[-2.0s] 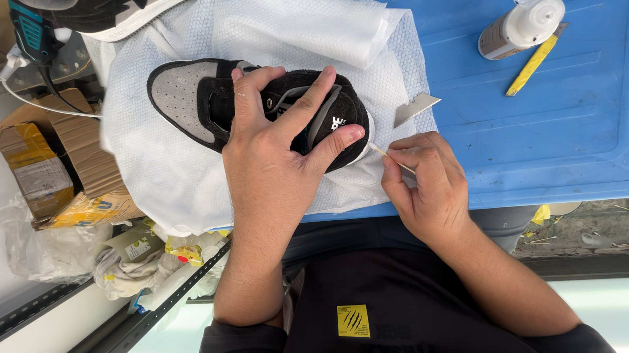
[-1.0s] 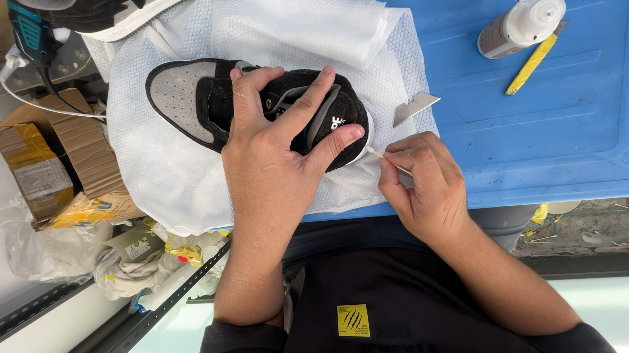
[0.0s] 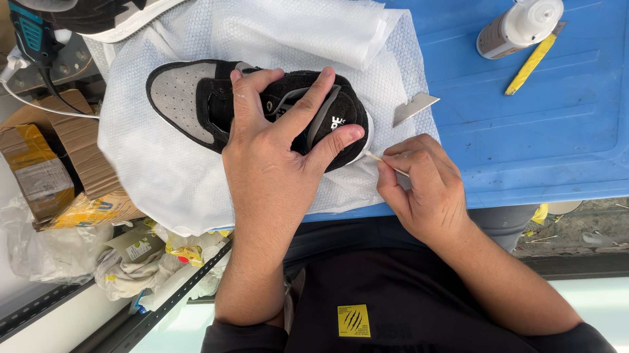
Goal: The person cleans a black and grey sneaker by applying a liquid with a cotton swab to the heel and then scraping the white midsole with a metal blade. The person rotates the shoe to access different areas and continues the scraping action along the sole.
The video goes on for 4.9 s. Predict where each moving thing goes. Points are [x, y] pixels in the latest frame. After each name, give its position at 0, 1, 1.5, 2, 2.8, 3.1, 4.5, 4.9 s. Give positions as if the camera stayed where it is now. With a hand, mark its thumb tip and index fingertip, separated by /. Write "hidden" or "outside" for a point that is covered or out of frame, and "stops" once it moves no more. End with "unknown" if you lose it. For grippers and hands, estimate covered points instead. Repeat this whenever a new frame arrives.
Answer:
black and grey sneaker: [258, 114] [261, 116] [260, 116] [259, 122] [228, 117] [229, 114] [253, 113] [257, 118]
cotton swab: [387, 164] [388, 167] [406, 160] [458, 156] [451, 156] [451, 155] outside outside
left hand: [368, 139]/[331, 77] [368, 143]/[327, 82] [369, 144]/[330, 83] [368, 182]/[317, 146] [248, 138]/[238, 140] [250, 133]/[239, 133] [58, 63]/[78, 58] [86, 70]/[144, 63]
right hand: [377, 164]/[394, 164] [377, 166]/[392, 168] [396, 158]/[412, 158] [462, 153]/[462, 153] [470, 142]/[460, 158] [470, 142]/[461, 158] [393, 127]/[394, 69] [314, 180]/[308, 143]

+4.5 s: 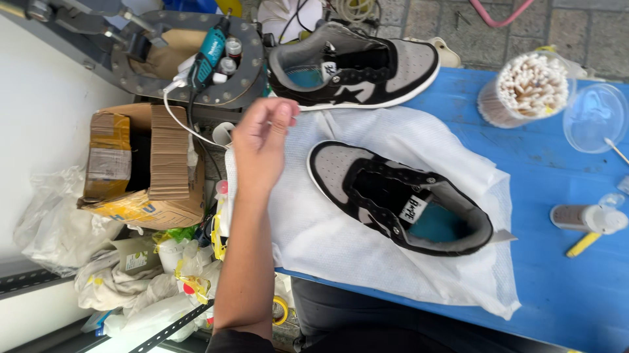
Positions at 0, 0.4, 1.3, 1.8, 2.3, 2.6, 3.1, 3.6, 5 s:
black and grey sneaker: [398, 199] [399, 204] [429, 196] [432, 195] [426, 191] [424, 194] stops
left hand: [291, 108]/[298, 108] [290, 114]/[315, 122] [350, 167]/[336, 122] [361, 178]/[339, 121] [357, 186]/[330, 120] [358, 174]/[330, 119] [359, 168]/[334, 119] [357, 165]/[336, 119] [355, 165]/[334, 116]
right hand: [520, 264]/[532, 228] [425, 268]/[433, 240] [525, 229]/[515, 219] [526, 232]/[512, 224] [519, 233]/[504, 221] [520, 223]/[507, 222] [517, 221]/[504, 219] [513, 222]/[504, 224] [499, 214]/[502, 213]

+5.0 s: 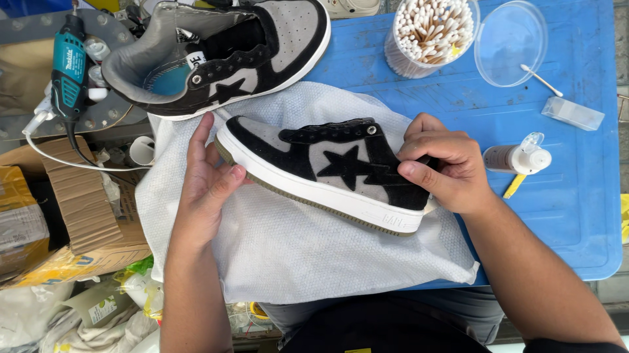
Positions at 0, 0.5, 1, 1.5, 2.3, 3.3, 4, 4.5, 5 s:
black and grey sneaker: [324, 173] [329, 169] [334, 165] [335, 163] [335, 162] [333, 175] [332, 176] [330, 176] hidden
metal blade: hidden hidden [443, 180] [441, 196] [442, 205] [410, 212] stops
left hand: [241, 169]/[209, 116] [254, 172]/[179, 129] [379, 234]/[404, 166] [385, 234]/[400, 164] [398, 251]/[417, 205] [394, 238]/[386, 197] [393, 236]/[386, 175] [393, 237]/[385, 173] unknown
right hand: [399, 172]/[403, 169] [395, 171]/[397, 166] [442, 180]/[445, 155] [465, 221]/[444, 189] [447, 216]/[456, 200] [421, 221]/[425, 204] [412, 219]/[418, 201] stops

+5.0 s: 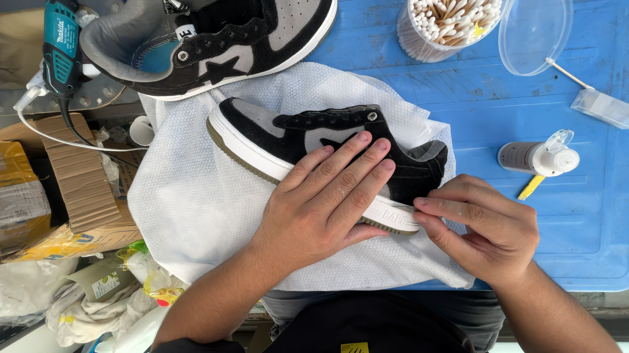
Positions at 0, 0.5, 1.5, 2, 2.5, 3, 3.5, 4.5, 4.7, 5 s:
right hand: [414, 216]/[424, 199] [413, 215]/[422, 201] [423, 212]/[430, 199] stops

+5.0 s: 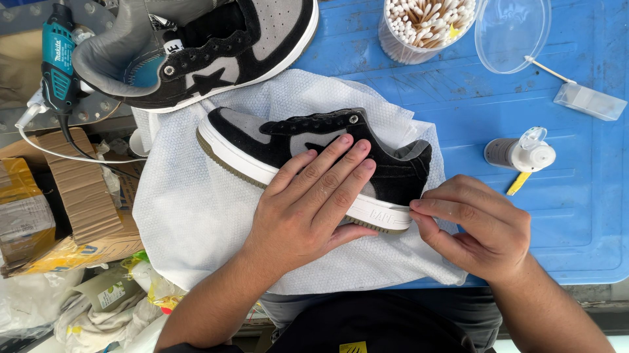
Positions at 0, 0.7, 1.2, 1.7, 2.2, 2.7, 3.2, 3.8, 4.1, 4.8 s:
right hand: [411, 213]/[418, 199] [418, 215]/[418, 199] [421, 214]/[419, 199] [422, 215]/[418, 198] [429, 215]/[430, 204] [428, 216]/[429, 206] [425, 215]/[428, 204] stops

